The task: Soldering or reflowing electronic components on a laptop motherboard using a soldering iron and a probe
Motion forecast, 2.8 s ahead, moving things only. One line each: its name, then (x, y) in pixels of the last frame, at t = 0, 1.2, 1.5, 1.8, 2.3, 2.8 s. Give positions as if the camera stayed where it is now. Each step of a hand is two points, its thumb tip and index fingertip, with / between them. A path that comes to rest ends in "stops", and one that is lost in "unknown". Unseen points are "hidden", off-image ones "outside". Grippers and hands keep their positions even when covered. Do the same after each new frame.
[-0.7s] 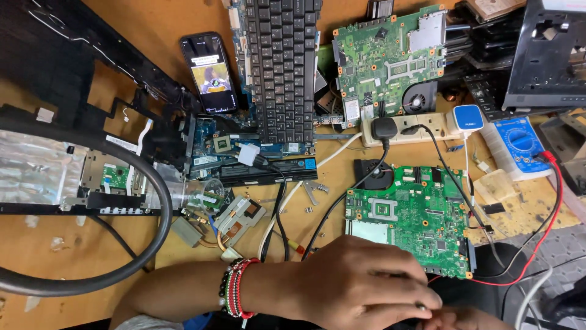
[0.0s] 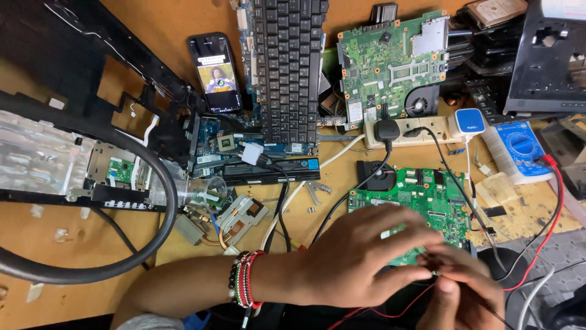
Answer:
metal tweezers: (472, 298) (429, 250) (442, 266) (435, 274) stops
left hand: (432, 269)/(436, 239) (411, 229)/(425, 223) (406, 230)/(433, 208) (405, 230)/(437, 200) stops
right hand: (449, 277)/(447, 270) (428, 267)/(431, 246) (440, 279)/(444, 260) (434, 288)/(436, 274) (434, 285)/(435, 273) (435, 282)/(438, 270)

